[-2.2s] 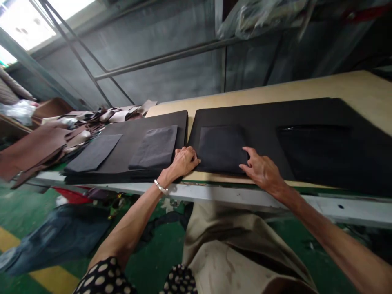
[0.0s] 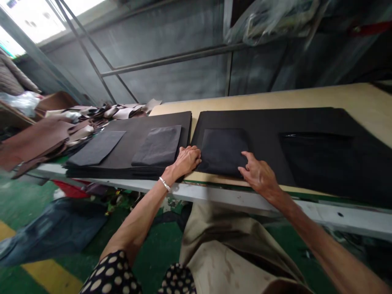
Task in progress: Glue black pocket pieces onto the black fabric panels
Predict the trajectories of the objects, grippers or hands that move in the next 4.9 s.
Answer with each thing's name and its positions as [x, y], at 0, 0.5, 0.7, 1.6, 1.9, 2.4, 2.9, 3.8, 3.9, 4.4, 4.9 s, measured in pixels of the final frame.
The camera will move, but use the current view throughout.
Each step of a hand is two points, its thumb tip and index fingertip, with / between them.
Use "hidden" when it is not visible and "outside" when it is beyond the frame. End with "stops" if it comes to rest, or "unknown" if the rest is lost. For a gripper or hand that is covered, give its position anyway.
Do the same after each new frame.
left hand: [200, 160]/[199, 160] [209, 169]/[200, 161] [206, 168]/[199, 161] [203, 164]/[198, 160] [204, 164]/[199, 160] [196, 158]/[199, 160] [194, 157]/[198, 160] [224, 143]/[220, 137] [222, 142]/[217, 136] [223, 143]/[218, 137] [226, 135]/[220, 134]
right hand: [241, 167]/[243, 154] [243, 169]/[245, 156] [243, 169]/[246, 156] [246, 168]/[252, 159] [216, 159]/[217, 146] [212, 165]/[213, 151] stops

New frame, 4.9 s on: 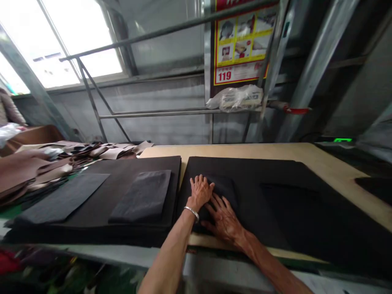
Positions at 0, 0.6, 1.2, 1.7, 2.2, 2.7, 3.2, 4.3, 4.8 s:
black zippered pocket piece: [303, 217] [303, 217] [303, 217] [303, 217] [303, 217] [303, 217] [303, 217] [311, 228] [308, 228]
left hand: [213, 184]/[207, 181] [207, 185]/[207, 178] [208, 188]/[207, 178] [209, 186]/[209, 178] [208, 186]/[206, 177] [208, 183]/[206, 177] [203, 179]/[201, 174] [295, 188]/[288, 180] unknown
right hand: [200, 223]/[201, 202] [214, 195]/[211, 185] [204, 180]/[208, 177] [224, 176]/[226, 167] [215, 177]/[211, 175] [219, 186]/[227, 179] [229, 220]/[239, 204] outside outside

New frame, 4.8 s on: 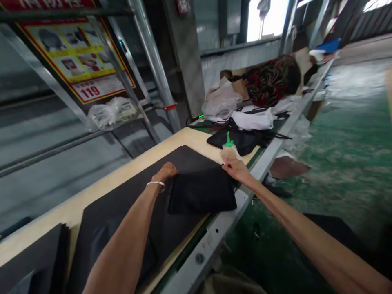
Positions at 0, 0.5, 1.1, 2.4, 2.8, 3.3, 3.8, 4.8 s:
black zippered pocket piece: [201, 189] [207, 178] [201, 174] [204, 178] stops
right hand: [223, 165]/[227, 171] [227, 151]/[230, 157] [213, 198]/[210, 198] [208, 203]/[205, 204] [207, 209]/[202, 209] [209, 211]/[203, 211] [209, 213]/[204, 211] [210, 215]/[204, 210]

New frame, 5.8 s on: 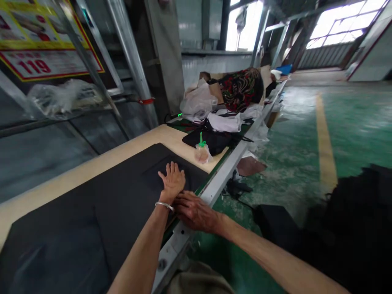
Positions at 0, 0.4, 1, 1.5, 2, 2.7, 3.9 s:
left hand: [181, 171]/[177, 164] [181, 170]/[176, 163] [180, 171]/[176, 164] [179, 165]/[172, 158] [182, 164]/[174, 158] [159, 174]/[152, 169] [156, 180]/[149, 173]
right hand: [176, 214]/[170, 211] [178, 216]/[173, 214] [187, 178]/[187, 168] [185, 179]/[187, 168] [185, 179]/[187, 168] [186, 178]/[188, 167] [163, 169]/[160, 164]

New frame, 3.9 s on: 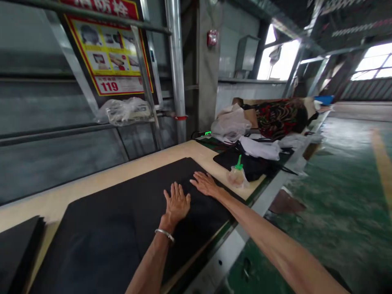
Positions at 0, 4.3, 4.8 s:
black zippered pocket piece: [196, 204] hidden outside
right hand: [193, 185]/[190, 179] outside outside/[1, 272]

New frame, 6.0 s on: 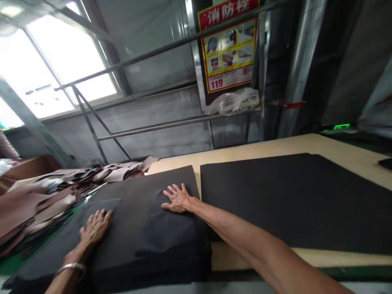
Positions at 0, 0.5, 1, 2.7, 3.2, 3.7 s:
black pocket piece: hidden hidden hidden outside outside [351, 221]

